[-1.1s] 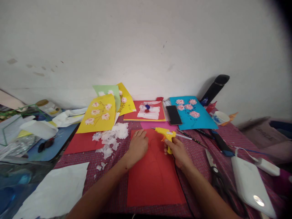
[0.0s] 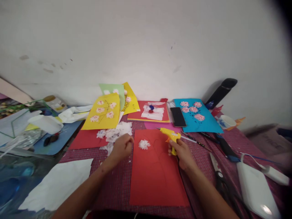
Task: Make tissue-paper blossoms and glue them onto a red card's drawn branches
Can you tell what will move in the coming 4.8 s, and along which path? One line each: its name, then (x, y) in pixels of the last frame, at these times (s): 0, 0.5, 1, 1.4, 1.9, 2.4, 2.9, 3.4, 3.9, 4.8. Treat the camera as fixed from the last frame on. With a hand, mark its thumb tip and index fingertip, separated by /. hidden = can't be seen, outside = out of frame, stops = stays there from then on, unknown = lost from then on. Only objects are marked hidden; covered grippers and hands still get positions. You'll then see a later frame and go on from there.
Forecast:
yellow hot glue gun: (172, 136) (169, 136) (173, 137) (174, 136) (175, 136) (175, 135) (173, 136) (168, 140) (168, 145) (166, 146)
small white tissue paper piece: hidden hidden hidden hidden hidden hidden hidden (126, 135) (131, 137) (143, 150)
left hand: (128, 143)/(132, 145) (128, 139)/(131, 137) (134, 148)/(137, 140) (133, 147)/(134, 137) (133, 144)/(132, 145) (132, 143)/(136, 142) (116, 131)/(120, 128) (129, 135)/(129, 136) (131, 140)/(131, 137) (142, 151)/(142, 153)
right hand: (169, 140)/(170, 143) (168, 141)/(169, 143) (168, 142)/(169, 145) (169, 141)/(171, 145) (170, 141)/(171, 147) (170, 141)/(172, 147) (169, 140)/(171, 144) (165, 145)/(166, 146) (171, 147)/(174, 150) (148, 154)/(143, 146)

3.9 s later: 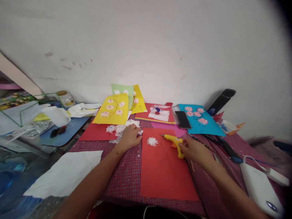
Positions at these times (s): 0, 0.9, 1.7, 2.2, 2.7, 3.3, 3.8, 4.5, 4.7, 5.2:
yellow hot glue gun: (176, 142) (177, 139) (177, 139) (177, 139) (175, 140) (171, 134) (159, 134) (160, 134) (157, 133) (157, 134)
small white tissue paper piece: (141, 132) (155, 143) (151, 141) (146, 137) stops
left hand: (140, 135)/(140, 132) (155, 143)/(153, 145) (152, 140)/(150, 142) (148, 137)/(145, 137) stops
right hand: (179, 144)/(182, 147) (159, 147)/(155, 139) (169, 137)/(166, 136) (192, 160)/(191, 159) (179, 149)/(181, 151) (172, 141)/(171, 145) (164, 144)/(166, 147) (165, 143)/(170, 149) (162, 142)/(169, 147) (162, 143)/(168, 147)

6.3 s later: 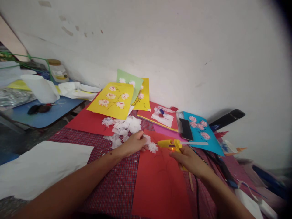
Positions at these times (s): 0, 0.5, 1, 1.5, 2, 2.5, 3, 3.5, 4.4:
yellow hot glue gun: (172, 145) (169, 147) (169, 147) (169, 147) (174, 148) (169, 145) (179, 146) (177, 144) (172, 137)
right hand: (170, 153)/(174, 159) (168, 154)/(170, 160) (167, 154)/(171, 161) (167, 155)/(169, 160) (171, 156)/(169, 158) (166, 152)/(168, 158) (175, 152)/(180, 161) (178, 146)/(177, 150) (177, 145)/(178, 146)

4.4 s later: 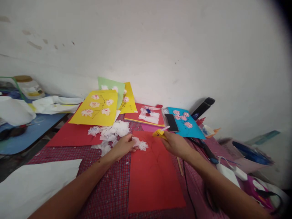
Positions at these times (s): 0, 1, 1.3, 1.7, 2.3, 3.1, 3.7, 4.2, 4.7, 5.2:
yellow hot glue gun: (159, 133) (165, 137) stops
thin wooden stick: (181, 166) (179, 158) (178, 155) (163, 149) (156, 143) (150, 127) (150, 129) (150, 131) (150, 135) (149, 137)
small white tissue paper piece: (136, 142) (137, 142) (139, 145) (142, 146) (143, 147) (146, 145) (145, 145) (145, 145) (143, 145) (142, 145)
left hand: (137, 141)/(136, 142) (139, 141)/(137, 142) (140, 144)/(138, 143) (142, 146)/(142, 147) (144, 152)/(146, 148) (144, 143)/(143, 145) (144, 143)/(142, 147) (144, 143)/(141, 147) (139, 142)/(143, 143) (139, 143)/(143, 142)
right hand: (163, 139)/(164, 140) (178, 151)/(181, 155) (179, 146)/(176, 144) (155, 149)/(150, 149) (149, 144)/(146, 148) (146, 133)/(148, 137) (146, 135)/(148, 141) (146, 136)/(146, 141) (146, 140)/(146, 143) (147, 141)/(146, 144)

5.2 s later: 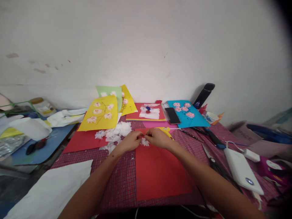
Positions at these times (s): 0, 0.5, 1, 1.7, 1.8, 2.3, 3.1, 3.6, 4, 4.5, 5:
thin wooden stick: (148, 132) (151, 129) (152, 132) (152, 132) (153, 132) (163, 135) (167, 129) (160, 136) (159, 134) (156, 134) (152, 135)
left hand: (141, 139)/(145, 138) (141, 140)/(145, 138) (143, 140)/(146, 140) (145, 140)/(146, 143) (145, 140)/(147, 142) (137, 136)/(144, 132) (143, 145)/(149, 140) (147, 143)/(148, 137) stops
right hand: (147, 137)/(147, 140) (148, 135)/(147, 138) (149, 138)/(147, 141) (151, 137)/(148, 139) (152, 137)/(148, 139) (162, 137)/(158, 137) (166, 130)/(164, 131) (159, 137)/(155, 138) (157, 136)/(153, 137) (154, 136)/(150, 138) (151, 137)/(147, 141)

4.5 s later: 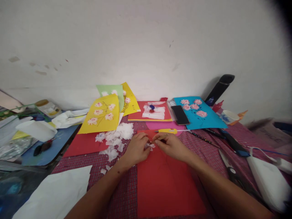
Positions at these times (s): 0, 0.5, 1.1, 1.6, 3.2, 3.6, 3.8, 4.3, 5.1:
yellow hot glue gun: (170, 131) (170, 131) (170, 131) (170, 131) (170, 131) (170, 131) (170, 136) (187, 125) (181, 130)
thin wooden stick: (160, 139) (155, 140) (159, 139) (192, 142) (196, 136) hidden hidden hidden hidden
left hand: (149, 147)/(151, 144) (149, 147)/(151, 144) (149, 148)/(151, 145) (133, 141)/(140, 138) (133, 134)/(133, 137) (135, 138)/(137, 137) (139, 146)/(142, 145) (137, 141)/(141, 142) (135, 135)/(135, 133)
right hand: (157, 142)/(153, 144) (153, 142)/(150, 147) (158, 141)/(153, 143) (181, 137)/(178, 135) (192, 143)/(191, 144) (193, 149)/(192, 148) (177, 143)/(177, 145) (178, 135)/(179, 135) (178, 133)/(175, 135)

